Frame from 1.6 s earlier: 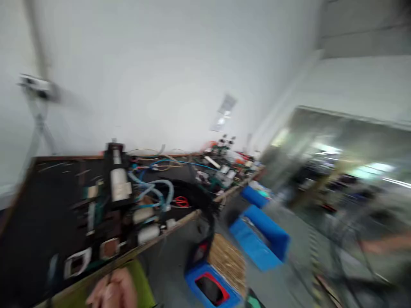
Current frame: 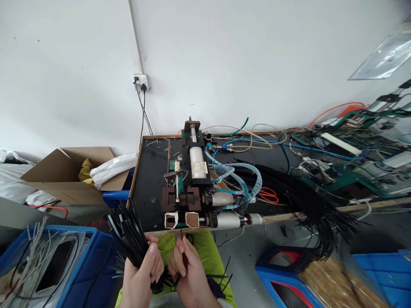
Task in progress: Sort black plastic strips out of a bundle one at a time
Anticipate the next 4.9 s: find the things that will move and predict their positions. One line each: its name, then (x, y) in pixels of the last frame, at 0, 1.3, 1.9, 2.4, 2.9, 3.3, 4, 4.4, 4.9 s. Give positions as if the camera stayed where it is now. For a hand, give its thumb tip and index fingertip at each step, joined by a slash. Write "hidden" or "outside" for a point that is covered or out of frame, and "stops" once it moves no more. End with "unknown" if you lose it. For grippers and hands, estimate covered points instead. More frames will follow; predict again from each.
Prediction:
bundle of black plastic strips: (134, 241) (135, 243) (146, 248) (155, 252) (136, 253) (124, 247) (127, 248) (130, 247) (141, 252)
black plastic strip: (182, 234) (178, 237) (180, 247) (182, 257) hidden hidden hidden hidden hidden
black plastic strip: hidden hidden hidden hidden (166, 258) (185, 238) (181, 237) (179, 238) (217, 277)
left hand: (155, 241)/(156, 243) (154, 242)/(154, 256) unknown

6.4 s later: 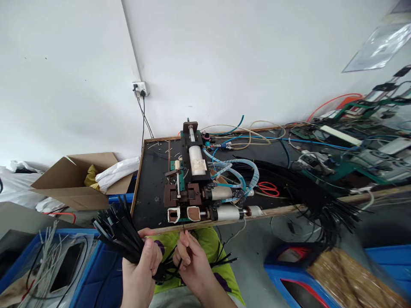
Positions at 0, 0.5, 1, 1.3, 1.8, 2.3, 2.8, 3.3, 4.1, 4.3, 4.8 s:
bundle of black plastic strips: (123, 238) (125, 236) (140, 242) (148, 246) (150, 248) (132, 244) (127, 240) (131, 241) (136, 244) (140, 246) (134, 242)
black plastic strip: (184, 229) (183, 229) (189, 242) (216, 256) (195, 236) hidden hidden hidden hidden hidden hidden
black plastic strip: hidden hidden hidden hidden (172, 239) (164, 261) (184, 230) (183, 230) (185, 238) (216, 257) hidden
right hand: (186, 230)/(185, 245) (185, 229)/(184, 244) (188, 258)/(186, 280) (206, 259)/(216, 287) (185, 245)/(177, 250) (167, 265)/(166, 282) (186, 232)/(183, 245) (184, 230)/(180, 243) (188, 254)/(190, 271) (208, 263)/(215, 285) (190, 245)/(183, 259)

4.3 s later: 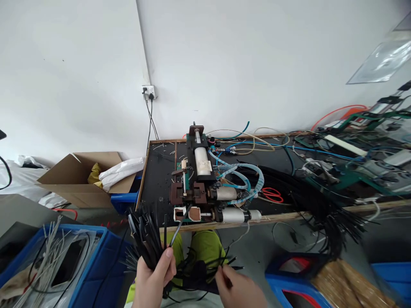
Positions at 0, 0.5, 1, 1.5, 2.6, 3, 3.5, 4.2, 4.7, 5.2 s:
bundle of black plastic strips: (148, 241) (142, 237) (137, 233) (142, 235) (144, 233) (144, 233) (146, 232) (163, 243) (150, 241) (140, 236)
black plastic strip: hidden (204, 235) (192, 230) (191, 229) (190, 228) (189, 227) (186, 230) (189, 232) hidden hidden
black plastic strip: hidden hidden hidden hidden hidden hidden hidden (180, 237) (177, 243) (191, 229)
right hand: (212, 263)/(219, 286) (196, 243)/(189, 257) (194, 237)/(188, 253) (193, 231)/(190, 244) (192, 231)/(189, 243) (192, 228)/(188, 240) (189, 228)/(183, 241) (187, 244)/(182, 252) (180, 257)/(177, 267) (193, 232)/(188, 245)

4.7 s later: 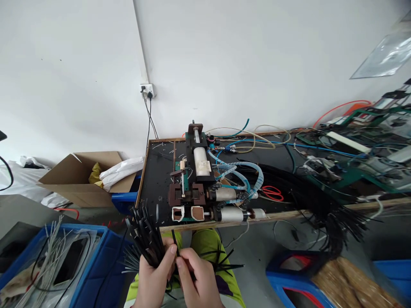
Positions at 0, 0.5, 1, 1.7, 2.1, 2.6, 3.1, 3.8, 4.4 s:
bundle of black plastic strips: (148, 241) (138, 236) (140, 235) (138, 236) (140, 243) (144, 247) (138, 235) stops
black plastic strip: (175, 243) (190, 229) (186, 228) (186, 228) (218, 254) (201, 242) hidden hidden hidden
black plastic strip: hidden hidden hidden hidden hidden hidden (172, 247) (187, 226) (186, 225)
left hand: (172, 242)/(169, 240) (159, 234)/(161, 231) (158, 234)/(162, 251) (158, 237)/(160, 244) (164, 242)/(169, 262) (169, 245)/(173, 249) (164, 232)/(163, 231) (161, 231)/(163, 232) (160, 233)/(162, 236)
right hand: (178, 257)/(175, 267) (191, 232)/(187, 245) (188, 230)/(186, 243) (189, 228)/(185, 242) (212, 267)/(216, 288) (192, 243)/(180, 251) (177, 251)/(175, 274) (186, 229)/(185, 235) (187, 228)/(185, 234)

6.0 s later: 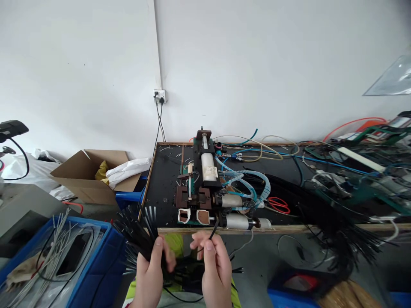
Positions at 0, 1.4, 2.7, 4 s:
black plastic strip: (213, 233) (192, 228) (208, 253) hidden
right hand: (203, 239)/(192, 245) (192, 230)/(190, 240) (202, 262)/(205, 278) (197, 233)/(191, 248)

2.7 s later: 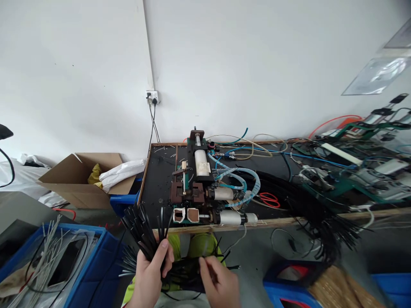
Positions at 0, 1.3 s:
left hand: (166, 236)/(167, 249) (162, 224)/(162, 222)
right hand: (198, 260)/(201, 275) (193, 232)/(187, 246)

